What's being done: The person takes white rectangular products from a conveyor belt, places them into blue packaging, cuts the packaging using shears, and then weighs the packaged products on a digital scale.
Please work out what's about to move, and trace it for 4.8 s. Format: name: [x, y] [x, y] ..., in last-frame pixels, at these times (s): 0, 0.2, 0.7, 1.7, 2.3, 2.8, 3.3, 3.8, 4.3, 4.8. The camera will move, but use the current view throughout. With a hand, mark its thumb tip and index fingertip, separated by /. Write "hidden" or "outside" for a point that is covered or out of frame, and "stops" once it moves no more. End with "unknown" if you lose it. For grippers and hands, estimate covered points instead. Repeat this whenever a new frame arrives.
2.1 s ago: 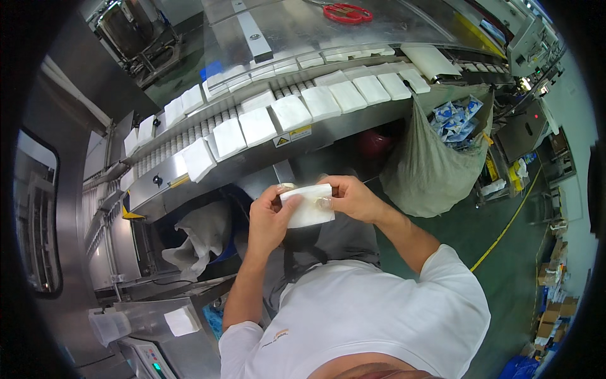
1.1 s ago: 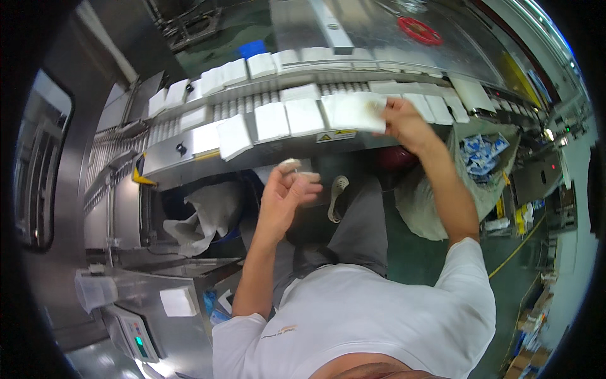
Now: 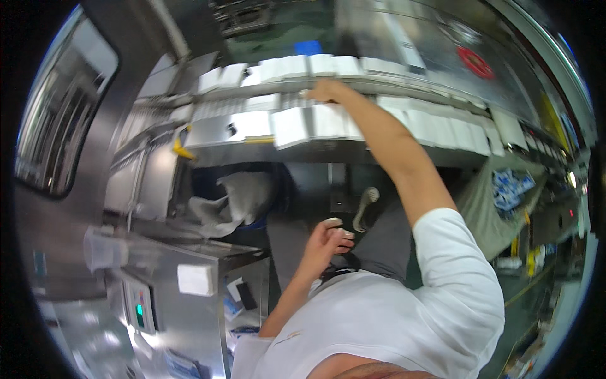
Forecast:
white folded wipe stack: [262, 102] [294, 101] [298, 82] [300, 229] [311, 239] [308, 217] [341, 180] [388, 103] hidden hidden
white folded wipe stack: hidden hidden hidden [274, 102] [311, 84] hidden hidden hidden hidden hidden
left hand: [339, 231]/[341, 223] [334, 229]/[336, 222] [272, 173]/[269, 158] [292, 235]/[282, 217] [304, 245]/[297, 230] [300, 225]/[289, 208] [336, 186]/[322, 166] [318, 204]/[306, 184] [308, 227]/[298, 210] [347, 238]/[338, 218]
right hand: [299, 97]/[318, 98] [293, 100]/[312, 101] [306, 68]/[310, 75] [296, 95]/[306, 96] [318, 74]/[318, 77] [334, 94]/[339, 97] [360, 185]/[352, 174] [402, 105]/[395, 102] [415, 95]/[416, 96] [396, 203]/[392, 196]

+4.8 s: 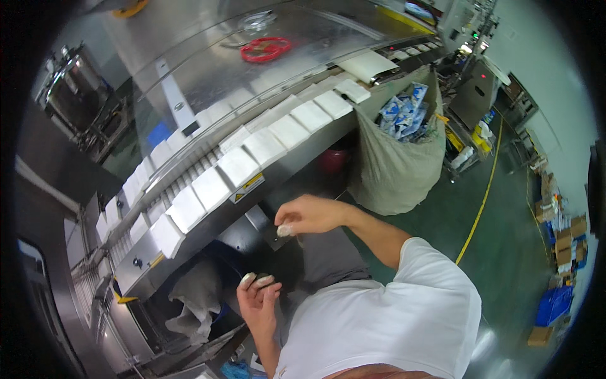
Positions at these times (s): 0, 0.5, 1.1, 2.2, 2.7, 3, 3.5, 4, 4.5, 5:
blue wipe packet: hidden hidden outside outside [276, 300] [274, 301] [242, 291] [233, 301] outside hidden
white folded wipe stack: hidden hidden hidden hidden hidden hidden hidden [354, 69] [286, 199] [254, 244]
left hand: [271, 288]/[254, 276] [250, 322]/[231, 316] outside outside [279, 313]/[259, 287] [285, 319]/[259, 288] [258, 320]/[229, 298] [245, 332]/[210, 305] outside [244, 351]/[196, 335]
right hand: [286, 232]/[281, 226] [271, 254]/[264, 252] [245, 280]/[242, 283] [238, 309]/[244, 313] [280, 282]/[283, 285] [308, 134]/[304, 134] [328, 94]/[323, 87] [361, 61]/[366, 47] [293, 209]/[282, 191] [269, 253]/[255, 237]

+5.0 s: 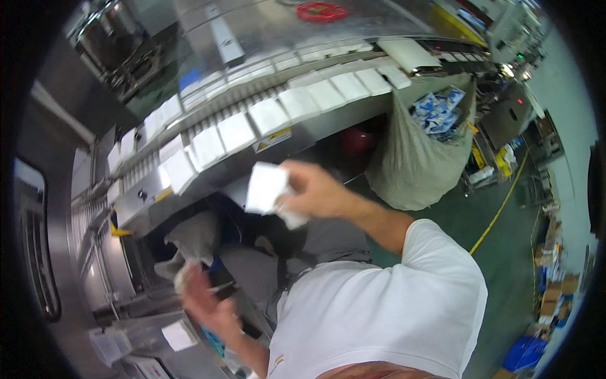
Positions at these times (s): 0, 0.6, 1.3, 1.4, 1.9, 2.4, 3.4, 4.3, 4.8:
white folded wipe stack: [272, 192] [280, 216] [317, 208] [321, 217] [296, 238] [263, 286] [276, 215] [305, 207] [304, 203]
single crumpled white wipe: hidden hidden hidden [323, 174] [274, 205] [163, 351] stops
left hand: [232, 301]/[185, 274] [263, 209]/[277, 197] [331, 215]/[328, 194] [335, 216]/[330, 192] [313, 242]/[298, 221] [267, 278]/[255, 265] [283, 222]/[262, 207] [297, 216]/[289, 197] [290, 210]/[284, 198]
right hand: [284, 205]/[274, 185] [303, 228]/[294, 198] [329, 188]/[320, 180] [338, 175]/[330, 165] [280, 195]/[269, 187] [165, 330]/[157, 321] [297, 223]/[289, 206] [324, 198]/[318, 175] [317, 214]/[319, 172]

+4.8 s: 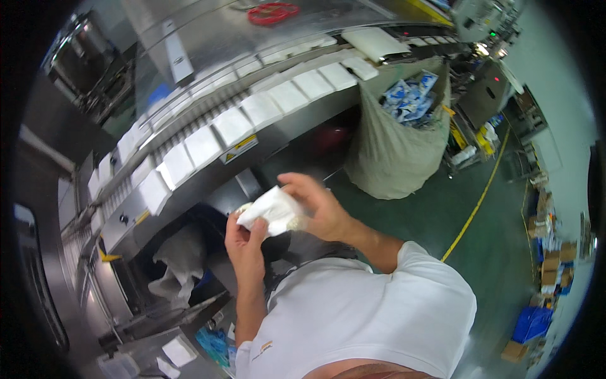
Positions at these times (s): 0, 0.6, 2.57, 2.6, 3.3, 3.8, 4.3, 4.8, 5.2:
white folded wipe stack: [273, 211] [289, 215] outside outside outside outside [187, 288] [229, 223] [238, 198]
left hand: [261, 220]/[253, 207] [280, 230]/[267, 209] outside outside outside outside [180, 297]/[155, 277] [224, 221]/[202, 208] [222, 198]/[197, 186]
right hand: [287, 221]/[283, 178] [298, 216]/[285, 191] [231, 256]/[228, 255] [231, 254]/[228, 253] [240, 249]/[237, 248] [237, 257]/[234, 255] [198, 235]/[184, 259] [244, 217]/[238, 205] [246, 198]/[238, 190]

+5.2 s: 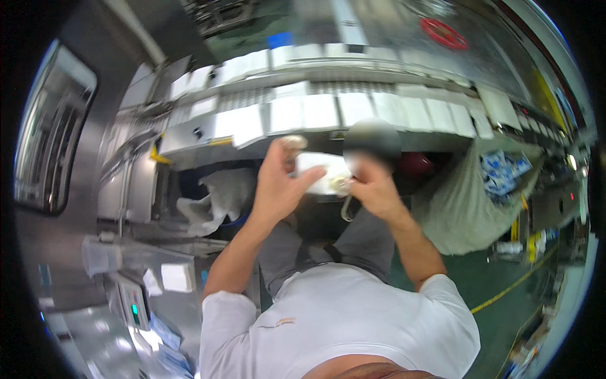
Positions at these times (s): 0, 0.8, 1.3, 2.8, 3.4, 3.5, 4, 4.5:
white folded wipe stack: [324, 174] [344, 87] hidden hidden hidden hidden hidden hidden
white folded wipe stack: hidden hidden [254, 97] [269, 210] [265, 215] [280, 212] [275, 195] [288, 172]
white folded wipe stack: hidden hidden hidden [229, 103] [286, 85] [286, 75] hidden hidden
left hand: [323, 170]/[303, 145] [237, 211]/[230, 199] [284, 226]/[274, 206] [250, 213]/[240, 197] [245, 218]/[235, 203] [254, 217]/[244, 202] [245, 200]/[234, 187] [260, 173]/[246, 158]
right hand: [342, 183]/[337, 170] [323, 64]/[333, 71] [269, 89]/[286, 88] [275, 85]/[299, 93] [292, 74]/[295, 79] [297, 61]/[298, 66] [287, 72]/[288, 78] [307, 131]/[302, 128]

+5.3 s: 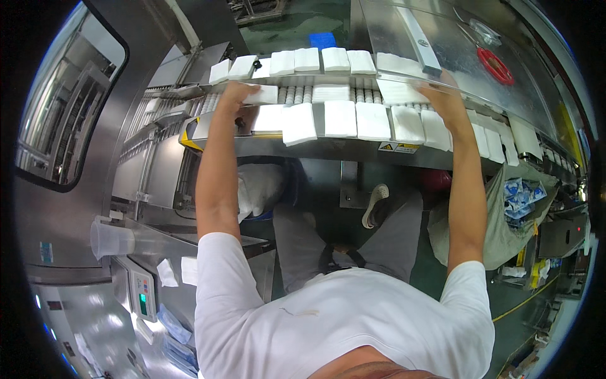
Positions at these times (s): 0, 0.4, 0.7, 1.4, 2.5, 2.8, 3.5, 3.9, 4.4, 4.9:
white folded wipe stack: [401, 91] [361, 144] [358, 187] [398, 206] [390, 218] [374, 213] [382, 181] hidden hidden hidden
left hand: [257, 86]/[248, 88] [327, 101]/[314, 89] [399, 216]/[403, 190] [415, 231]/[421, 213] [407, 240]/[419, 216] [389, 234]/[391, 209] [365, 204]/[366, 185] [361, 217]/[363, 200] [362, 244]/[365, 231] [364, 249]/[365, 234]
right hand: [416, 81]/[419, 75] [396, 142]/[401, 123] [405, 196]/[398, 155] [418, 211]/[417, 201] [420, 227]/[417, 195] [407, 221]/[407, 202] [408, 179]/[403, 170] [394, 84]/[396, 89] [429, 177]/[430, 163] [397, 211]/[393, 202]

